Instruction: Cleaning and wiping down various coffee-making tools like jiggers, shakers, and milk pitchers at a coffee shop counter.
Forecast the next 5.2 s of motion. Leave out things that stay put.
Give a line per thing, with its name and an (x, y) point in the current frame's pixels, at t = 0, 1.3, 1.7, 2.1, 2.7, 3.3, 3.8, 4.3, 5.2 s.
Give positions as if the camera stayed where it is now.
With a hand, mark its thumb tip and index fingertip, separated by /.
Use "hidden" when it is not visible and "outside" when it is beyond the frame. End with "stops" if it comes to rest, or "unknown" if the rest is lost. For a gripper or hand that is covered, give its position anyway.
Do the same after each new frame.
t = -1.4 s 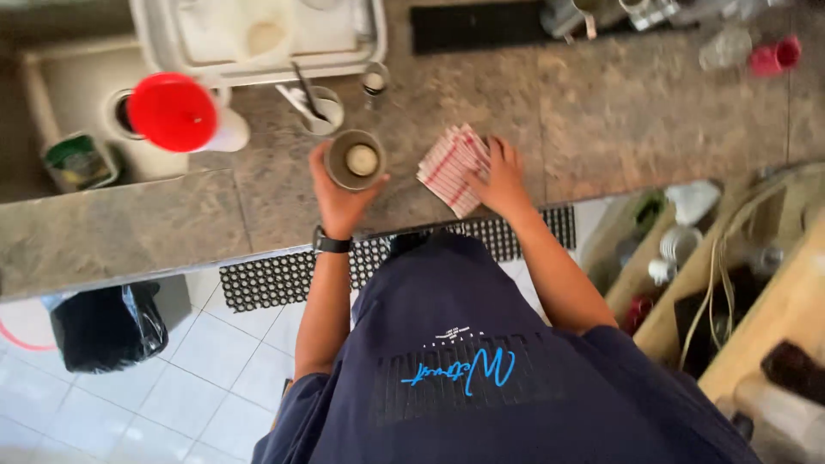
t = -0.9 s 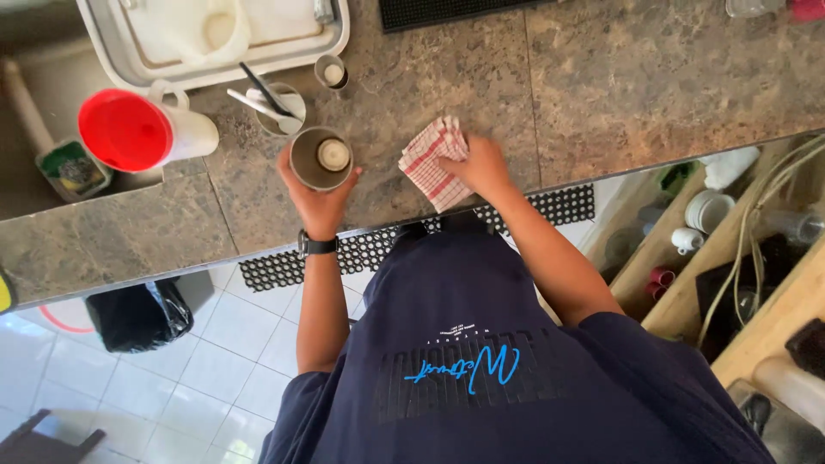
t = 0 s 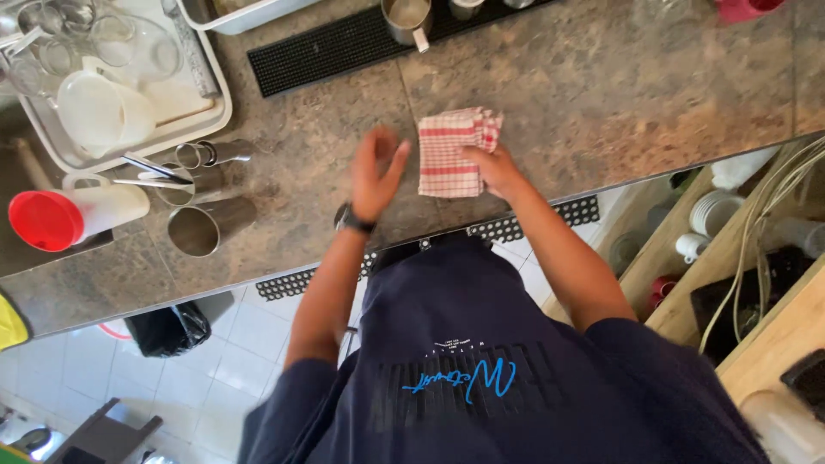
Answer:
stainless steel milk pitcher: (407, 18) (401, 139) (421, 165) (412, 161) (419, 184) (422, 163) (431, 166) (433, 164) (403, 134)
red and white checked cloth: (458, 152) (471, 146) (450, 157) (448, 168) (454, 175) (465, 182) (474, 160) (457, 144) (430, 133)
left hand: (406, 145)/(393, 145) (402, 148)/(375, 165) (430, 191)/(392, 199) (423, 182)/(384, 199) (412, 203)/(369, 214) (423, 197)/(387, 212) (430, 202)/(395, 215) (437, 185)/(399, 180) (406, 159)/(402, 132)
right hand: (461, 155)/(463, 138) (475, 133)/(469, 137) (429, 171)/(442, 131) (441, 179)/(439, 144) (439, 179)/(433, 163) (461, 156)/(450, 156) (462, 169)/(454, 117) (469, 114)/(455, 113) (433, 169)/(429, 110)

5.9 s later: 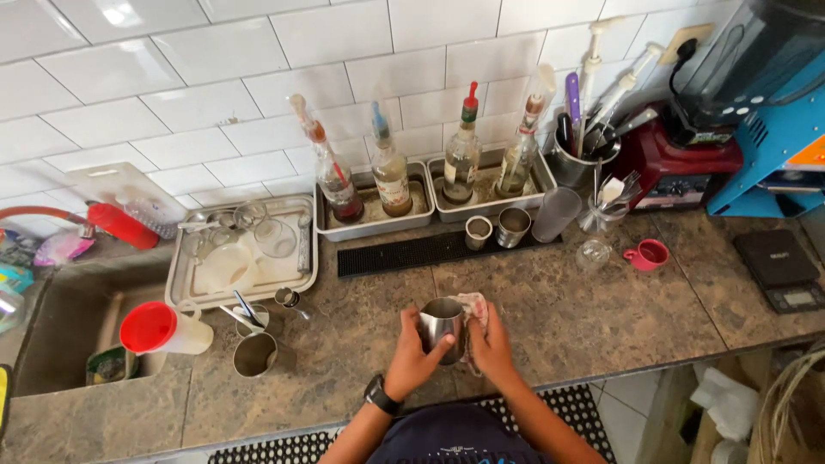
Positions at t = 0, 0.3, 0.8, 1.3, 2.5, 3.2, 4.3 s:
stainless steel milk pitcher: (441, 329) (442, 336) (443, 345) (445, 328) (447, 328) (434, 323) (444, 325)
red and white checked cloth: (473, 320) (468, 319) (469, 329) (469, 355) (473, 317) stops
left hand: (449, 339)/(421, 309) (458, 358)/(427, 328) (460, 347)/(426, 315) (466, 350)/(431, 307) (468, 351)/(439, 307) (445, 329)/(430, 305) (424, 331)/(422, 300)
right hand: (470, 321)/(466, 299) (468, 325)/(464, 309) (465, 335)/(467, 316) (469, 317)/(460, 313) (480, 318)/(477, 308) (477, 331)/(459, 331) (472, 304)/(459, 329)

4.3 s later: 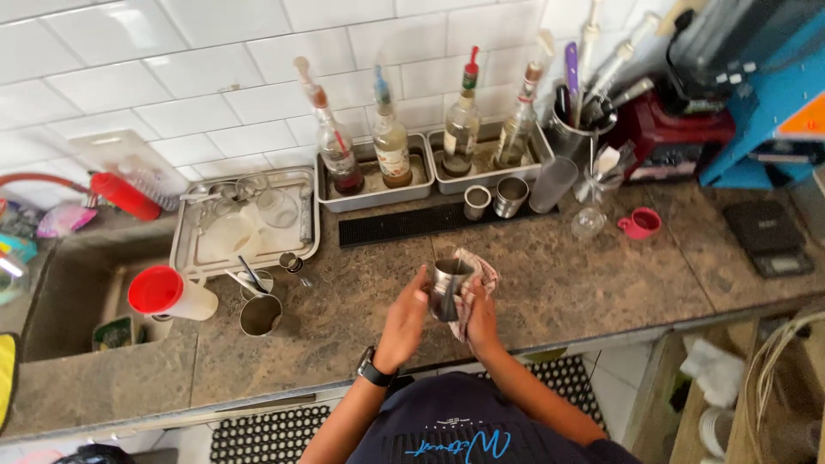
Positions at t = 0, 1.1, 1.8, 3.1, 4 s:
stainless steel milk pitcher: (449, 287) (436, 314) (435, 311) (445, 293) (439, 285)
red and white checked cloth: (474, 286) (458, 310) (464, 307) (473, 306) (478, 301)
left hand: (430, 292)/(427, 265) (412, 293)/(415, 300) (415, 292)/(416, 304) (416, 277)/(425, 288) (409, 263)/(416, 286)
right hand: (475, 270)/(462, 295) (461, 297)/(451, 319) (462, 295)/(453, 299) (465, 293)/(467, 293) (464, 287)/(467, 287)

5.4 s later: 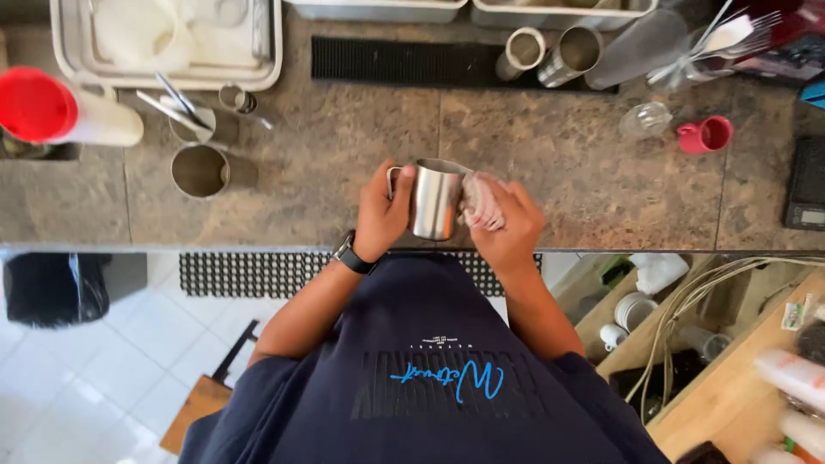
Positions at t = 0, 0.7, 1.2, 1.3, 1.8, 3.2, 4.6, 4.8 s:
stainless steel milk pitcher: (436, 200) (414, 167) (407, 204) (397, 204) (374, 206) (387, 243) (365, 239) (353, 248)
red and white checked cloth: (481, 202) (432, 200) (433, 228) (428, 230) (441, 227) (436, 229) (418, 255) (446, 260)
left hand: (412, 168)/(408, 190) (404, 175)/(401, 179) (425, 240)/(405, 173) (417, 232)/(395, 171) (387, 229)/(365, 171) (397, 269)/(388, 213) (363, 269)/(388, 205) (351, 273)/(380, 216)
right hand: (469, 201)/(472, 180) (423, 203)/(448, 156) (453, 182)/(426, 198) (451, 191)/(423, 203) (438, 218)/(438, 211) (430, 217)/(428, 210) (399, 265)/(414, 215) (431, 269)/(441, 222)

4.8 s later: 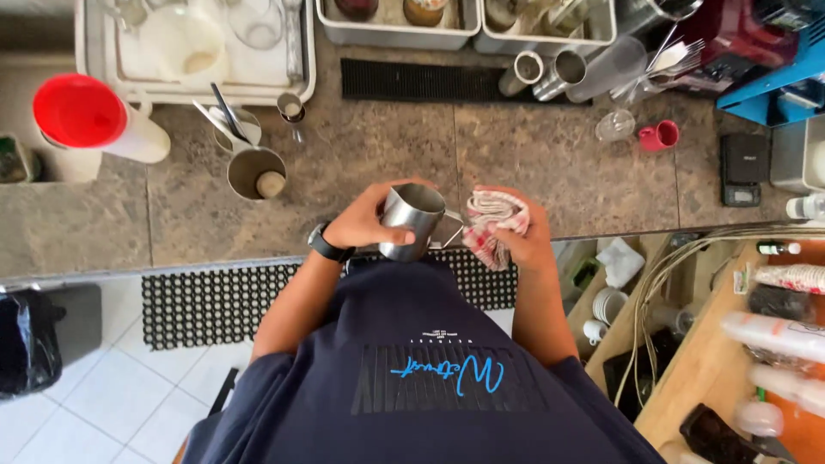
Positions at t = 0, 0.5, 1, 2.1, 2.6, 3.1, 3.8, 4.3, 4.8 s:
stainless steel milk pitcher: (411, 220) (415, 221) (424, 219) (422, 216) (425, 214) stops
red and white checked cloth: (494, 223) (502, 225) (486, 212) (480, 202) (474, 197) (477, 195) (483, 201) (480, 188) (474, 182)
left hand: (415, 241)/(432, 190) (420, 252)/(434, 193) (434, 255)/(438, 188) (433, 239)/(438, 180) (434, 238)/(438, 181) stops
right hand: (483, 232)/(483, 192) (477, 220)/(488, 213) (460, 207)/(473, 189) (456, 192)/(472, 179) (452, 185)/(473, 173) (455, 184)/(475, 169) (454, 190)/(473, 174) (460, 176)/(480, 161) (454, 176)/(475, 160)

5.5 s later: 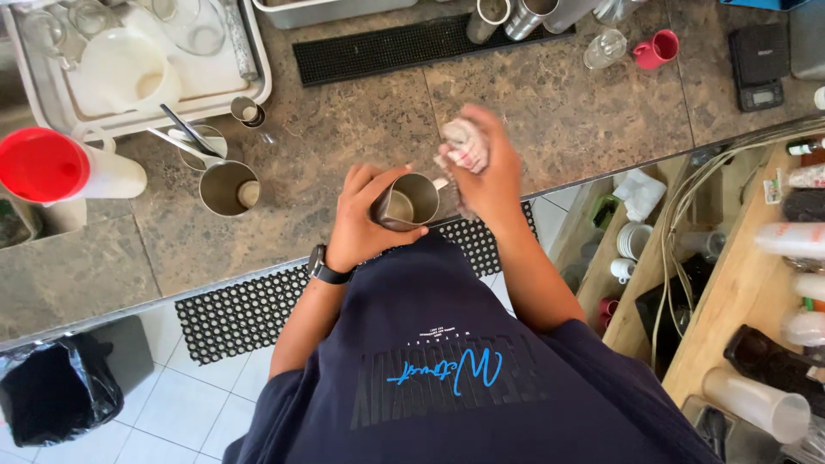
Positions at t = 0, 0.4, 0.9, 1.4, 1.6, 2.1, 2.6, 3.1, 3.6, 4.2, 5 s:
stainless steel milk pitcher: (407, 202) (389, 192) (395, 179) (373, 170) (390, 173) (431, 202) (421, 205) (411, 195) (402, 206) (372, 181) (385, 178)
red and white checked cloth: (463, 147) (436, 196) (439, 187) (450, 208) (423, 190) (454, 209) (451, 228) (448, 213) (447, 227) (441, 215) (404, 216)
left hand: (429, 225)/(410, 163) (417, 213)/(391, 158) (421, 189)/(394, 156) (411, 190)/(363, 146) (404, 189)/(373, 142) (446, 236)/(425, 168) (440, 226)/(419, 174) (423, 198)/(401, 162) (434, 233)/(391, 172) (333, 172)/(375, 159) (350, 173)/(387, 170)
right hand: (442, 159)/(466, 114) (438, 169)/(432, 154) (441, 178)/(444, 148) (449, 194)/(452, 171) (418, 200)/(440, 151) (463, 188)/(444, 189) (459, 183)/(439, 185) (461, 191)/(447, 181) (456, 185)/(439, 187) (459, 181)/(427, 182) (404, 227)/(398, 189)

